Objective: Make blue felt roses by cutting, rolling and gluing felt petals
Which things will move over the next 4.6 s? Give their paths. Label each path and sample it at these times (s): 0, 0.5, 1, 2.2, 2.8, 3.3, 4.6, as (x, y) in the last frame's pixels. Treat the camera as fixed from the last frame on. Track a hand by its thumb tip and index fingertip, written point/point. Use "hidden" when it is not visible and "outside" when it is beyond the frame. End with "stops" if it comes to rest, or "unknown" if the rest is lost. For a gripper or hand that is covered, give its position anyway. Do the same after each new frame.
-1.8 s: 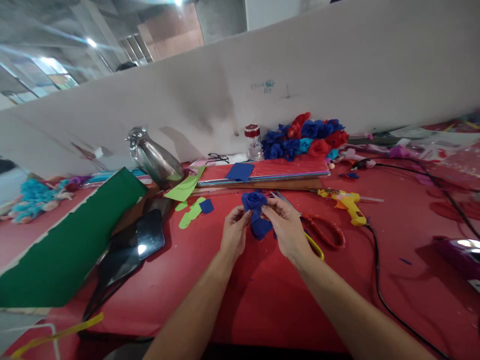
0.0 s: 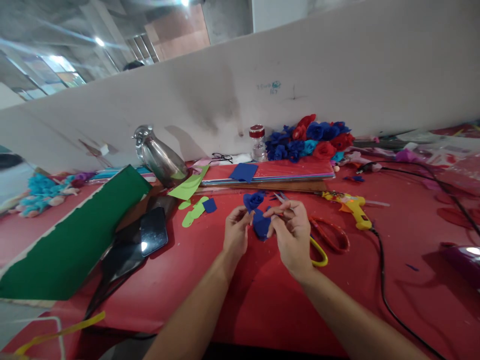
blue felt rose: (253, 201) (252, 209) (258, 213) (259, 208) (256, 204) (252, 197) (253, 200)
right hand: (272, 216)/(280, 211) (272, 209)/(269, 214) (268, 208)/(271, 215) (268, 211)/(273, 202) (276, 209)/(278, 200) (256, 218)/(261, 220) (275, 207)/(277, 216)

